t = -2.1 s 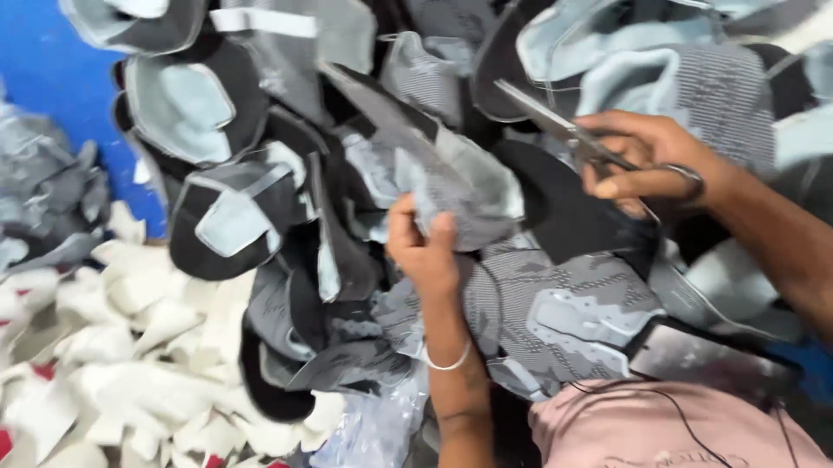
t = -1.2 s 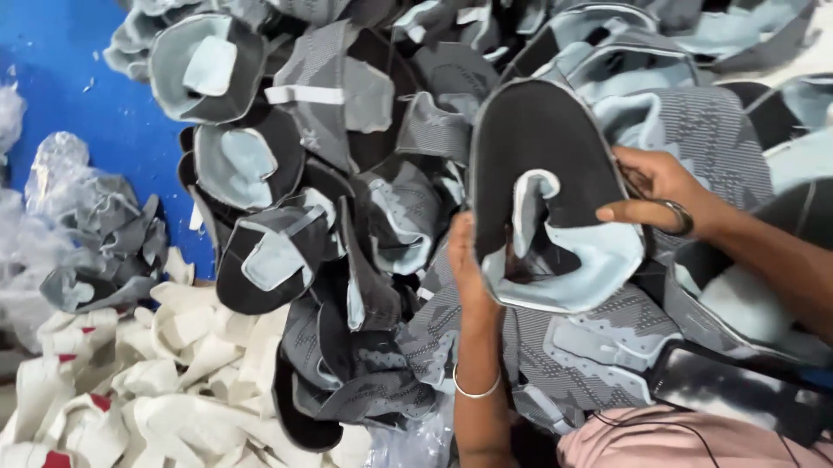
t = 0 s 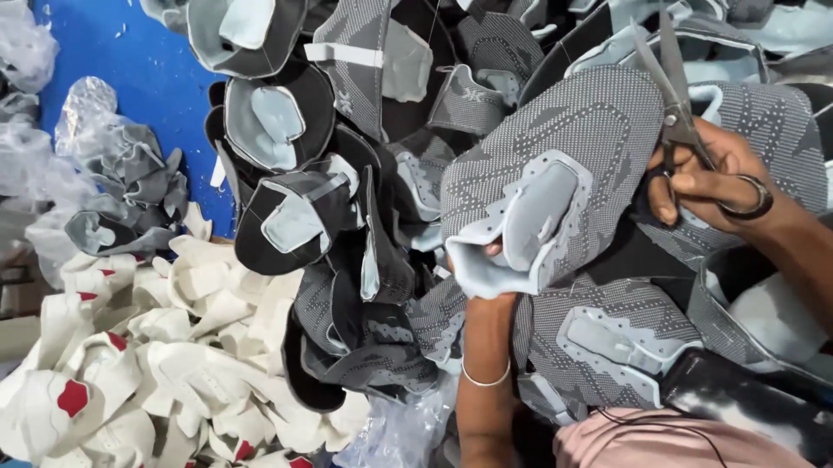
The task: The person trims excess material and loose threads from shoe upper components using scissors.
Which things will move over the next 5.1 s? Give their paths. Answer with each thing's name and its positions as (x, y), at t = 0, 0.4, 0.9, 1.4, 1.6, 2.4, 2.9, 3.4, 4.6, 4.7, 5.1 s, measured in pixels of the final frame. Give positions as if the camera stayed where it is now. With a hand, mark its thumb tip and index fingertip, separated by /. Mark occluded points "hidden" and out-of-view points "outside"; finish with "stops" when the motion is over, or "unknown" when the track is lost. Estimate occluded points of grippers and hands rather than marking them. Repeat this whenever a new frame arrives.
metal scissors: (682, 127) (679, 125) (667, 107) (650, 113) (650, 139) (655, 141) (642, 156) (598, 184) (411, 248) (399, 230) (422, 249)
gray knit shoe upper: (547, 182) (555, 179) (598, 225) hidden hidden hidden hidden hidden hidden hidden hidden
gray knit shoe upper: (377, 62) (377, 62) (377, 62) (377, 62) (377, 62) (429, 82) (502, 273) (337, 201) (294, 281) (305, 281) (354, 285)
left hand: (493, 235)/(497, 233) (462, 226)/(486, 223) (511, 259)/(511, 232) (239, 272)/(225, 266) (379, 176)/(372, 168) (447, 147)/(373, 132) (570, 344)/(545, 355) (278, 324)/(277, 291) (267, 402)/(271, 372) (286, 398)/(290, 372) (343, 363)/(355, 352)
right hand: (677, 181)/(656, 165) (659, 179)/(649, 150) (676, 172)/(667, 164) (658, 166)/(642, 132) (665, 182)/(626, 137) (655, 183)/(620, 141) (647, 197)/(608, 161) (594, 236)/(575, 196) (430, 241)/(400, 287) (426, 222)/(390, 256) (437, 269)/(402, 257)

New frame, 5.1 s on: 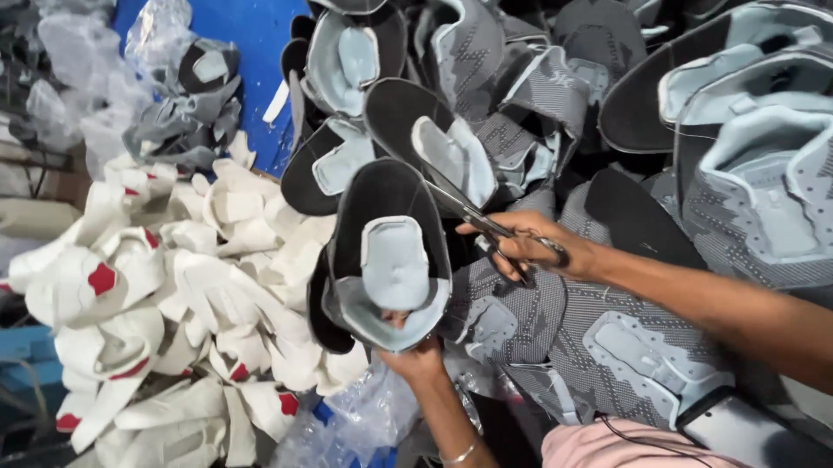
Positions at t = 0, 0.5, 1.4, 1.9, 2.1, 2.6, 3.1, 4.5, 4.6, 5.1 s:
metal scissors: (488, 226) (531, 226) (566, 200) (777, 80) outside (773, 93) (784, 88) (783, 355) (783, 356) (790, 354)
gray knit shoe upper: (391, 255) (383, 270) (561, 202) (647, 215) (780, 227) (757, 242) (718, 260) (733, 247) (719, 253) (675, 267)
left hand: (365, 328)/(379, 319) (339, 372)/(350, 342) (704, 296)/(711, 284) (705, 318)/(688, 290) (705, 402)/(735, 380) (674, 282)/(674, 245) (693, 273)/(725, 262) (687, 237)/(701, 212) (711, 266)/(728, 236) (718, 275)/(720, 270)
right hand: (505, 248)/(460, 232) (558, 263)/(510, 242) (585, 167)/(544, 225) (746, 126)/(710, 113) (793, 110)/(753, 83) (752, 141)/(706, 112) (756, 142)/(717, 100) (832, 398)/(730, 380) outside/(735, 383) (820, 396)/(738, 375)

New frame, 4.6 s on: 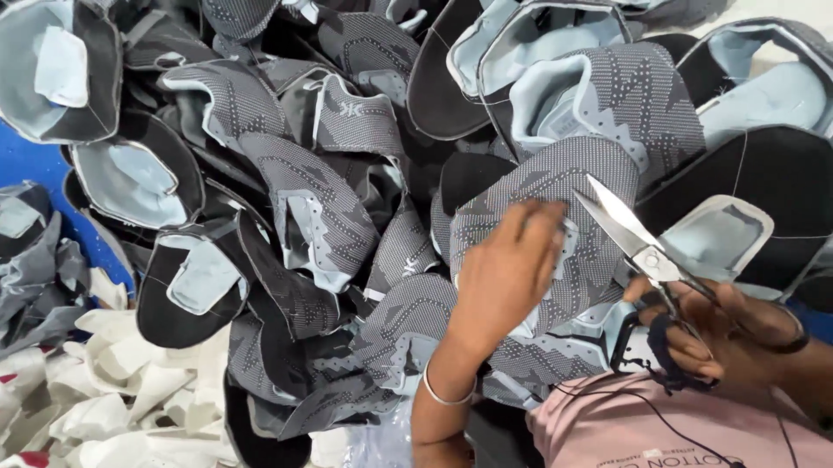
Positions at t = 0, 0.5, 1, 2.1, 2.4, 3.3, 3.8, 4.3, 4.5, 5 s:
metal scissors: (655, 264) (661, 254) (662, 282) (664, 273) (643, 287) (583, 124) (687, 176) (740, 189) (711, 245) (669, 282)
gray knit shoe upper: (549, 227) (541, 222) (544, 226) (522, 213) (524, 222) (511, 313) (549, 237) (567, 234) (554, 246) (564, 245)
left hand: (553, 234)/(552, 202) (578, 211)/(577, 205) (556, 220)/(553, 207) (550, 214)/(524, 204) (535, 215)/(530, 211) (425, 287)/(471, 287) (529, 276)/(526, 230) (552, 240)/(554, 227) (547, 231)/(536, 224) (572, 231)/(553, 226)
right hand: (719, 281)/(633, 302) (694, 287)/(634, 288) (724, 327)/(639, 317) (715, 325)/(638, 311) (695, 331)/(624, 323) (563, 226)/(555, 157) (622, 225)/(627, 198) (685, 250)/(701, 206) (738, 293)/(695, 275) (713, 290)/(680, 325)

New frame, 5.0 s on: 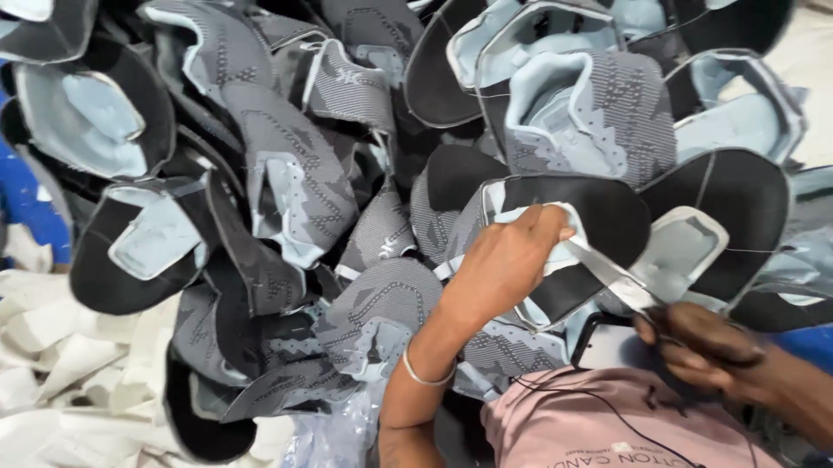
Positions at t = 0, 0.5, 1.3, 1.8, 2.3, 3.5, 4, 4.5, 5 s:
metal scissors: (638, 296) (566, 207) (566, 260) (584, 281) (582, 294) (592, 308) (573, 303) (574, 298) (558, 292)
gray knit shoe upper: (557, 244) (515, 209) (505, 221) (505, 236) (516, 246) (516, 245) (523, 251) (522, 235) (512, 241)
left hand: (566, 231)/(548, 225) (492, 240)/(489, 246) (468, 248)/(472, 232) (463, 243)/(453, 238) (471, 247)/(464, 241) (479, 263)/(471, 254) (473, 274)/(472, 262) (477, 255)/(468, 248) (469, 247)/(462, 249)
right hand: (677, 306)/(643, 338) (549, 264)/(563, 220) (570, 292)/(557, 277) (619, 279)/(597, 327) (610, 321)/(588, 331) (654, 313)/(616, 355) (619, 338)/(595, 357) (623, 294)/(593, 352) (605, 312)/(584, 341)

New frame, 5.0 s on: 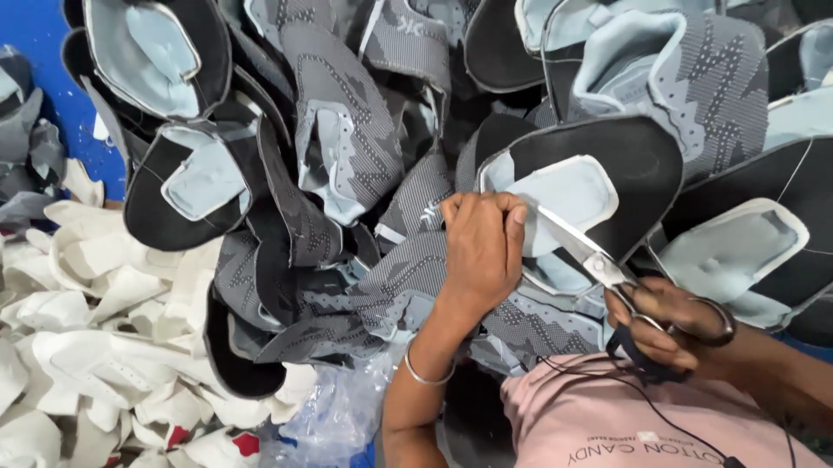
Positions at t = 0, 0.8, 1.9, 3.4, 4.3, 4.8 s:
metal scissors: (604, 269) (619, 257) (634, 209) (693, 204) (725, 85) (601, 40)
gray knit shoe upper: (575, 205) (568, 189) (562, 207) (572, 203) (535, 200) (494, 134)
left hand: (526, 208)/(517, 210) (533, 215)/(516, 184) (565, 197)/(556, 192) (588, 217)/(552, 166) (437, 196)/(441, 174) (404, 177)/(378, 161)
right hand: (656, 294)/(624, 322) (620, 284)/(614, 303) (627, 245)/(620, 259) (691, 253)/(670, 260) (683, 160)/(651, 118) (577, 130)/(566, 94)

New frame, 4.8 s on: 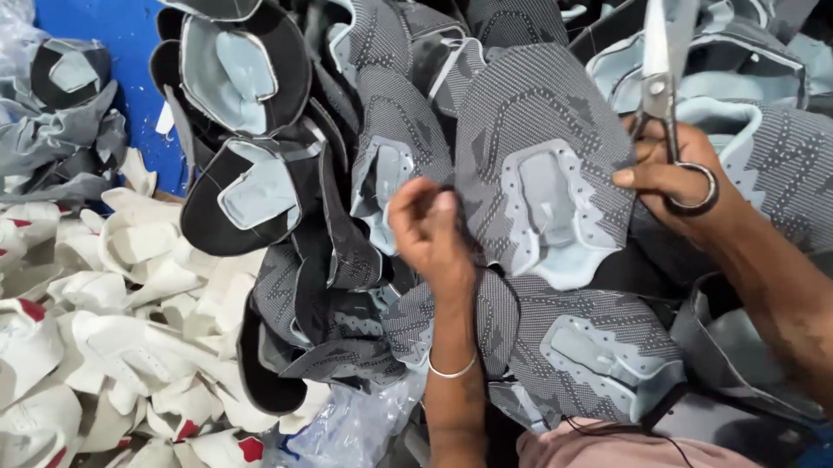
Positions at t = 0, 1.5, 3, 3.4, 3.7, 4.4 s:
metal scissors: (660, 97) (665, 139) (579, 239) (568, 249) (574, 240) (574, 237)
gray knit shoe upper: (544, 169) (561, 141) (515, 126) (510, 125) (508, 128) (502, 128)
left hand: (456, 197)/(434, 179) (521, 209)/(492, 168) (481, 207)/(441, 180) (473, 207)/(434, 177) stops
right hand: (626, 177)/(618, 142) (601, 201)/(610, 170) (595, 302)/(580, 286) (610, 297)/(580, 296) (619, 285)/(585, 287) (624, 261)/(590, 286)

